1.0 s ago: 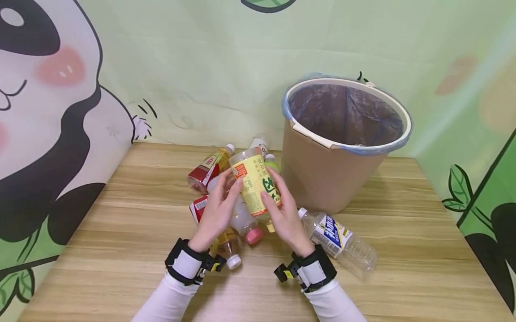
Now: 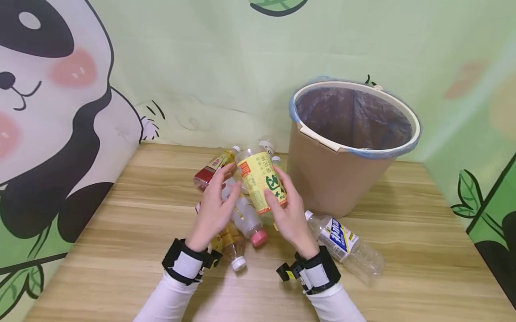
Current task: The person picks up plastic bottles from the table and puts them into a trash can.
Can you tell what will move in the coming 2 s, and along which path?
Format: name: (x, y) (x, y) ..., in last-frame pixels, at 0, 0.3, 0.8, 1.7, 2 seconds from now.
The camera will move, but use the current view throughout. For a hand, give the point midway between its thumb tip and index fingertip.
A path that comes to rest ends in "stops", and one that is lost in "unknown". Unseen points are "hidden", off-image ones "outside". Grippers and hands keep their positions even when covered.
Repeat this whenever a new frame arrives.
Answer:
clear bottle with yellow label: (262, 183) (261, 178) (274, 148) (354, 85) (346, 112)
left hand: (237, 172) (239, 172) (245, 170) (250, 174) (250, 174)
right hand: (264, 177) (263, 171) (272, 144) (347, 86) (353, 86)

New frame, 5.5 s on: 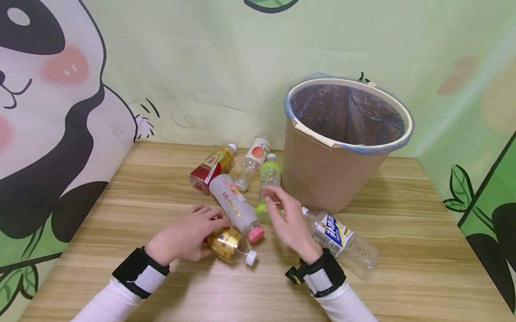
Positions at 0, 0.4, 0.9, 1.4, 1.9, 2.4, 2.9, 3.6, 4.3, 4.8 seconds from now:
bottle with gold and red label: (219, 240) (222, 246) (223, 247) (220, 238) (235, 187) (241, 180) (247, 185) (262, 191) (265, 189) (268, 181)
left hand: (221, 232) (227, 239) (229, 240) (230, 232) (235, 178) (241, 171) (246, 174) stops
right hand: (261, 191) (262, 191) (263, 192) (273, 185) (272, 185) (268, 183) (260, 186) (262, 186) (265, 185) (266, 175)

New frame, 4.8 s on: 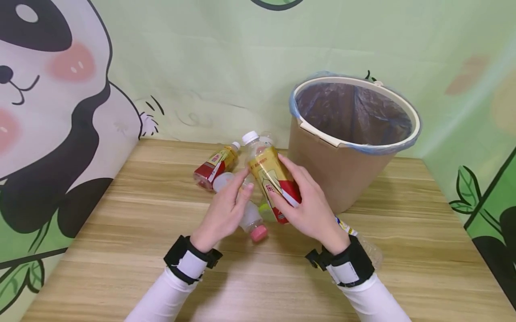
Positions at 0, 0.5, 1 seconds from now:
bottle with gold and red label: (274, 180) (302, 115) (364, 72)
left hand: (249, 174) (265, 173) (267, 177)
right hand: (270, 174) (298, 114) (355, 71)

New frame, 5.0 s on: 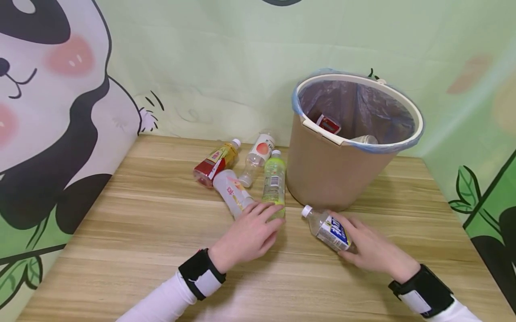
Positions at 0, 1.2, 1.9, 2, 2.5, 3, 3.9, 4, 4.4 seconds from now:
clear bottle with blue and white label: (341, 236) (306, 209) (295, 208) (294, 209) (293, 216) (301, 207) (330, 138) (334, 123) (380, 72)
left hand: (276, 222) (274, 185) (272, 186) (272, 187) (272, 188) (263, 176) (262, 170) stops
right hand: (325, 226) (303, 211) (290, 207) (291, 205) (287, 205) (290, 198) (309, 126) (318, 112) (371, 64)

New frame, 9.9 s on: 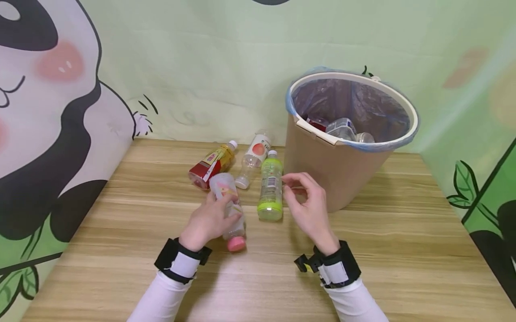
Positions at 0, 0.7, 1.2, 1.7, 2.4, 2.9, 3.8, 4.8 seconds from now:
white bottle with pink cap: (230, 210) (215, 215) (220, 217) (217, 219) (232, 191) (247, 175) (265, 186) (275, 187)
left hand: (237, 203) (227, 214) (227, 199) (225, 204) (235, 179) (241, 165) (259, 175) (254, 172)

